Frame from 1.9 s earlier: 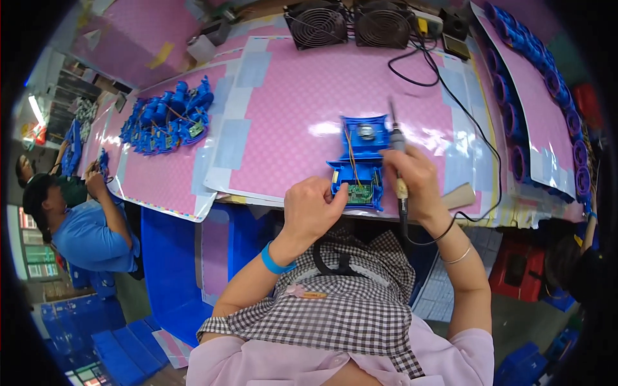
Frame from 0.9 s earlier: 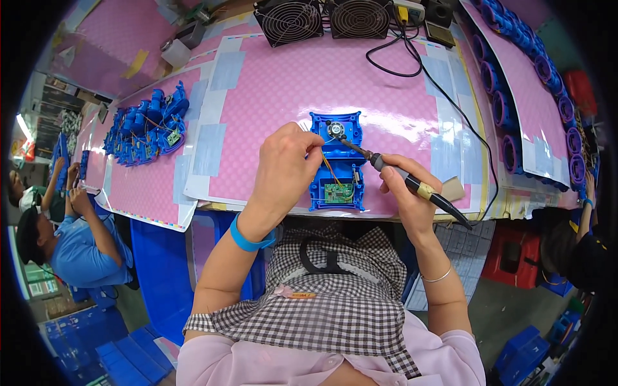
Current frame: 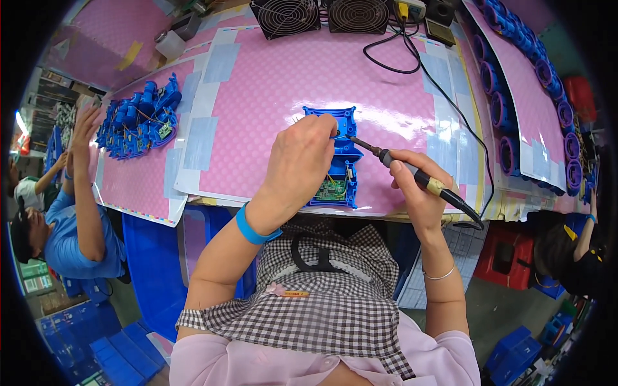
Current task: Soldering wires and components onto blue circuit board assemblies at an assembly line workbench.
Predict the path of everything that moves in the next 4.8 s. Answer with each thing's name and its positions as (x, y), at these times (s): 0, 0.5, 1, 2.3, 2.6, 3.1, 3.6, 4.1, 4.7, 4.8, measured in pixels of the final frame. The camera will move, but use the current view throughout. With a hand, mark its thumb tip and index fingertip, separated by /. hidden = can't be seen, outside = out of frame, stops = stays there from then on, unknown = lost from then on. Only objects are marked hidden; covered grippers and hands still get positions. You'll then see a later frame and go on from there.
soldering iron: (410, 170) (407, 169) (417, 169) (412, 173) (412, 173) (415, 173) (424, 173) (430, 173) (420, 174) (414, 174)
left hand: (327, 140)/(328, 133) (331, 134)/(331, 128) (304, 133)/(296, 134) (331, 144)/(332, 140) (331, 144)/(332, 139) (333, 143)/(333, 139) (333, 142)/(332, 137) (332, 142)/(331, 138) (321, 138)/(313, 133) (321, 138)/(313, 134)
right hand: (396, 163)/(395, 150) (392, 164)/(390, 152) (401, 164)/(400, 150) (398, 166)/(397, 153) (398, 167)/(396, 154) (400, 167)/(399, 155) (412, 168)/(412, 155) (420, 169)/(418, 155) (408, 169)/(406, 155) (399, 169)/(398, 154)

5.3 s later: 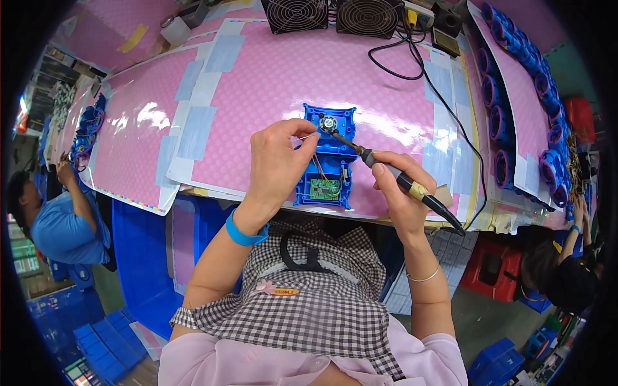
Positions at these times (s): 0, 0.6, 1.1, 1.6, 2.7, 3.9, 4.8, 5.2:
soldering iron: (394, 174) (405, 171) (500, 184) (547, 201) (414, 127) (402, 181) (414, 178) (409, 176)
blue shell half with speaker: (329, 125) (329, 125) (322, 129) (337, 113) (125, 102) stops
blue shell half with circuit board: (325, 184) (325, 184) (325, 184) (301, 150) (118, 132) stops
blue shell half with circuit board: hidden hidden hidden hidden (342, 154) (323, 176) stops
left hand: (315, 135)/(312, 126) (316, 138)/(316, 132) (309, 143)/(308, 137) (346, 152)/(339, 151) (329, 158)/(308, 161) (312, 133)/(316, 123) (329, 134)/(331, 127) (338, 127)/(336, 128)
right hand: (376, 166)/(376, 152) (390, 166)/(390, 152) (496, 192)/(494, 174) (549, 180)/(558, 178) (384, 111)/(397, 106) (390, 174)/(385, 160) (400, 171)/(398, 157) (394, 170)/(392, 157)

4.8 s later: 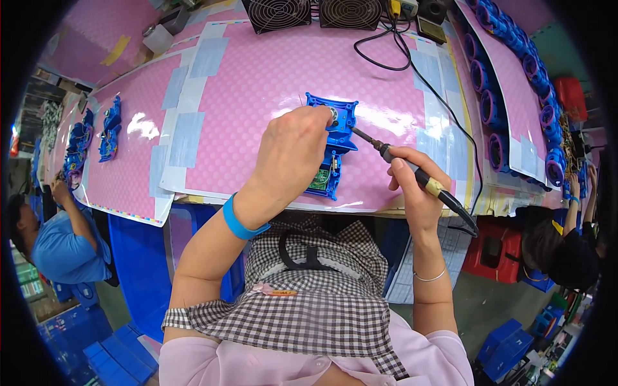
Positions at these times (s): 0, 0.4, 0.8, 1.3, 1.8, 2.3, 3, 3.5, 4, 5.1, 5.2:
soldering iron: (410, 168) (405, 166) (408, 170) (405, 168) (409, 170) (403, 171) (422, 174) (423, 172) (406, 173) (469, 170) (477, 172)
blue shell half with speaker: (334, 119) (334, 119) (334, 119) (334, 119) (334, 119) (334, 119) (334, 119) (334, 119) (334, 119) (348, 117) (347, 118)
left hand: (321, 130)/(322, 123) (330, 122)/(327, 123) (307, 113)/(297, 110) (329, 121)/(324, 115) (327, 137)/(327, 130) (327, 132)/(327, 131) (327, 132)/(326, 129) (327, 133)/(327, 128) (314, 128)/(314, 122) (327, 126)/(325, 119) (323, 126)/(320, 120)
right hand: (395, 162)/(392, 148) (390, 161)/(386, 149) (393, 164)/(390, 150) (393, 161)/(389, 148) (395, 162)/(391, 150) (389, 164)/(386, 151) (409, 169)/(411, 153) (409, 172)/(417, 154) (392, 168)/(392, 152) (458, 162)/(460, 147) (467, 163)/(467, 148)

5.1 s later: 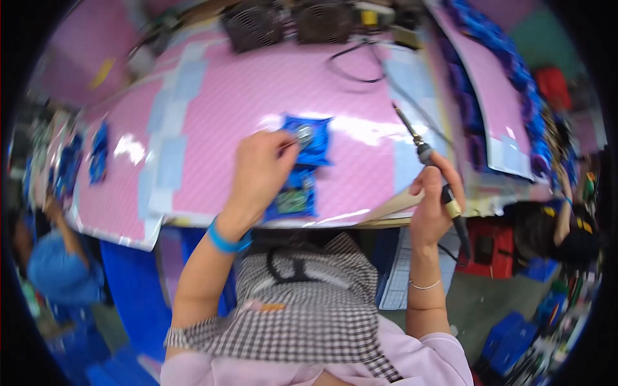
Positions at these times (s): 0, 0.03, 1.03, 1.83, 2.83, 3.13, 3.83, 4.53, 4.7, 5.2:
soldering iron: (435, 174) (443, 174) (539, 176) (358, 127) (330, 172) (393, 175) (355, 188) (348, 191) (367, 189) (365, 182)
blue shell half with speaker: (306, 138) (304, 139) (164, 119) (107, 138) stops
blue shell half with circuit board: (294, 195) (294, 195) (150, 172) (112, 165) stops
blue shell half with speaker: hidden hidden hidden (292, 140) (280, 149) (283, 145) stops
blue shell half with circuit board: hidden hidden hidden (306, 158) (276, 202) (271, 204) stops
left hand: (290, 147)/(288, 141) (286, 148)/(284, 143) (167, 142)/(163, 142) (273, 152)/(265, 168) (257, 223)/(248, 226) (200, 159)/(211, 153) (273, 154)/(272, 149) (273, 151)/(274, 144) (271, 155)/(274, 149) (291, 153)/(293, 142)
right hand: (422, 167)/(422, 151) (431, 167)/(430, 152) (534, 158)/(540, 156) (319, 128)/(329, 109) (323, 174)/(319, 170) (396, 185)/(383, 153) (338, 183)/(334, 170) (332, 189)/(330, 176) (348, 185)/(347, 173) (349, 179)/(348, 165)

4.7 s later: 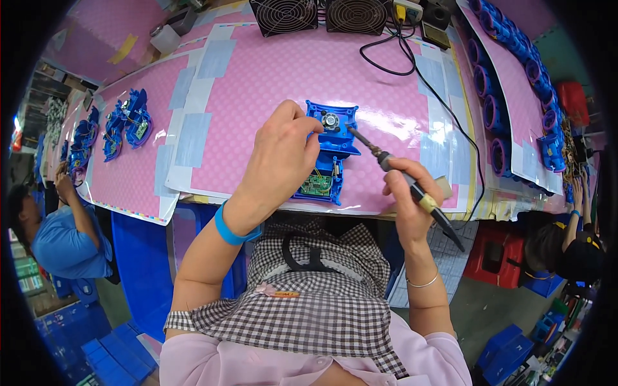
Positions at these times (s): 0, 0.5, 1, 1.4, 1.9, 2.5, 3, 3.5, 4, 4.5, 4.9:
soldering iron: (406, 179) (404, 172) (408, 174) (406, 174) (406, 175) (405, 176) (414, 179) (410, 180) (419, 184) (410, 182) (403, 178)
left hand: (313, 134)/(316, 128) (332, 135)/(336, 124) (302, 117)/(296, 110) (326, 125)/(319, 120) (330, 141)/(330, 134) (332, 141)/(331, 135) (332, 139)/(330, 134) (330, 139)/(329, 134) (278, 130)/(271, 132) (280, 135)/(272, 142) (303, 131)/(296, 128)
right hand: (387, 173)/(387, 161) (388, 168)/(388, 154) (392, 167)/(392, 153) (390, 168)/(389, 154) (390, 169)/(390, 154) (389, 171)/(390, 158) (399, 174)/(400, 159) (395, 175)/(396, 161) (402, 178)/(405, 163) (394, 179)/(396, 163) (386, 174)/(388, 158)

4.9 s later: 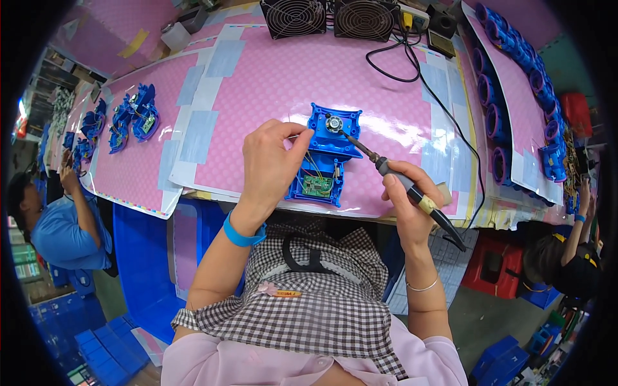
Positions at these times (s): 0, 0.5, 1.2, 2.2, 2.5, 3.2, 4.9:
soldering iron: (404, 182) (395, 176) (466, 183) (553, 167) (549, 165) (490, 145) (360, 137)
blue shell half with speaker: (334, 126) (334, 126) (348, 127) (229, 85) (164, 85) stops
blue shell half with circuit board: (317, 180) (317, 180) (317, 180) (186, 126) (159, 119) stops
blue shell half with speaker: hidden hidden hidden hidden (537, 144) (336, 109) (324, 111)
left hand: (308, 132)/(302, 129) (325, 136)/(323, 130) (330, 136)/(327, 130) (221, 105)/(218, 108) (189, 95)/(195, 98) (336, 155)/(330, 137) (303, 175)/(284, 184)
right hand: (387, 177)/(390, 162) (375, 168)/(379, 153) (456, 178)/(463, 161) (547, 146)/(560, 152) (542, 137)/(555, 139) (472, 118)/(485, 122) (354, 145)/(357, 143)

